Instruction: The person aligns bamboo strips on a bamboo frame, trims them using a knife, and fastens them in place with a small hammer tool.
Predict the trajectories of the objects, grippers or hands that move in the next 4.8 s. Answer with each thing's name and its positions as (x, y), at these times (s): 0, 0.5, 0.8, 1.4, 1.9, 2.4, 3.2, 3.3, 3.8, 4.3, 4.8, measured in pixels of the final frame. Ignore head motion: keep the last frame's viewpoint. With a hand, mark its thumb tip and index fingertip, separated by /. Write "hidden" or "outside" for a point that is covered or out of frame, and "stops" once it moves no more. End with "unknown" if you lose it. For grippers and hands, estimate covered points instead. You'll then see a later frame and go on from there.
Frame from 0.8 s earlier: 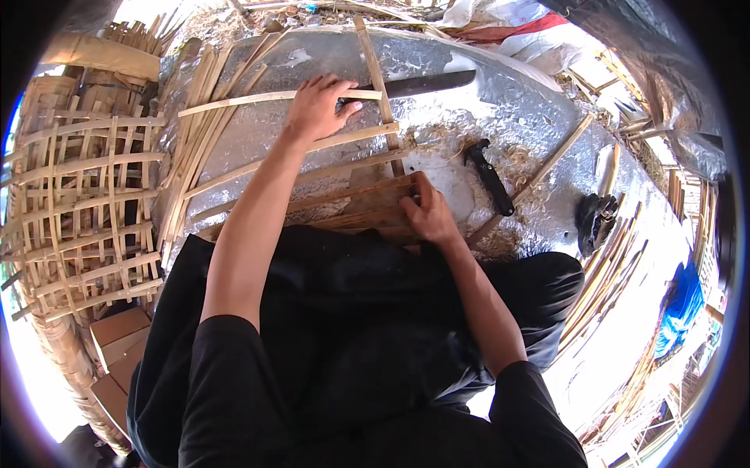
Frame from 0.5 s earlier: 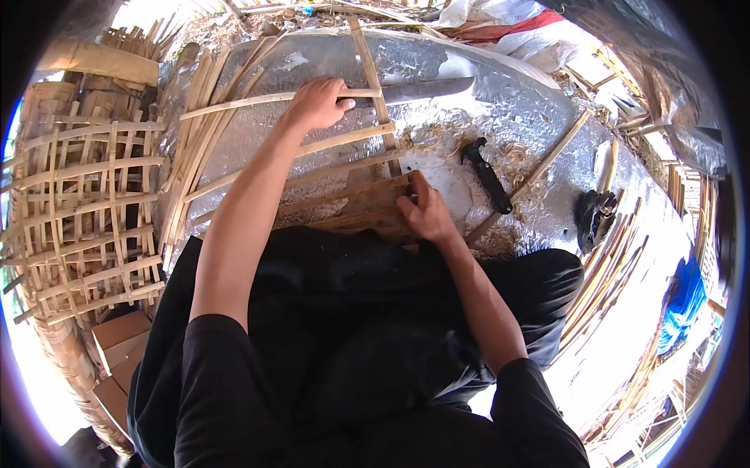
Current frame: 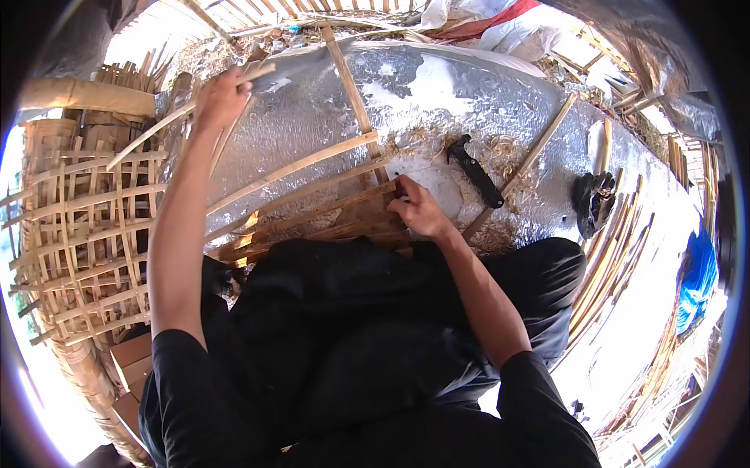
long knife with metal handle: (252, 61) (270, 46) (342, 40) (342, 114) (336, 111) (336, 111) (332, 109) (322, 110) stops
pale bamboo strip: (187, 108) (224, 130) (306, 102) (259, 139) (273, 156) (265, 164) (274, 169) (271, 171) (272, 168) (274, 165) (269, 146)
left hand: (247, 85)/(243, 84) (265, 57)/(259, 69) (343, 69)/(331, 75) (314, 91)/(302, 92) (335, 125)/(335, 108) (324, 116)/(324, 109) (350, 150)/(342, 137) (348, 149)/(341, 137) (348, 148)/(343, 133) (351, 144)/(344, 127) (342, 115)/(342, 105)
right hand: (392, 204)/(393, 188) (380, 190)/(397, 165) (336, 145)/(339, 140) (404, 132)/(406, 115) (389, 108)/(385, 90) (379, 139)/(390, 110) (397, 116)/(387, 102) (383, 112)/(371, 97) (378, 103)/(368, 92) (378, 161)/(387, 151) (380, 163)/(387, 148)

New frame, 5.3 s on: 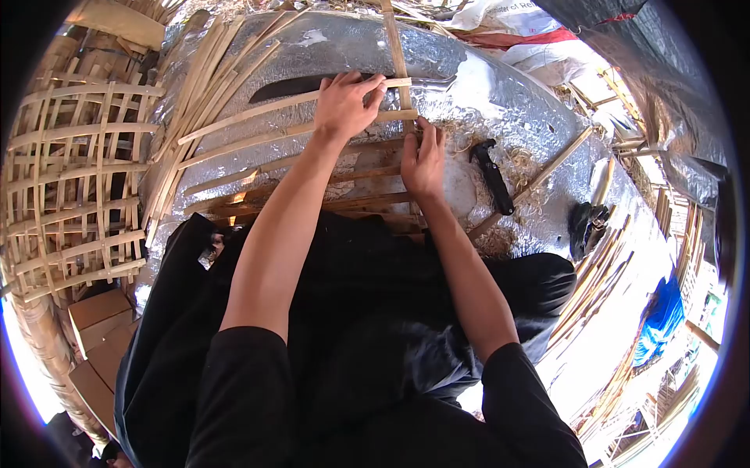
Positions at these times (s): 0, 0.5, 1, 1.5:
right hand: (410, 136)/(418, 120) (412, 136)/(419, 122) (435, 156)/(432, 148) (439, 156)/(435, 148)

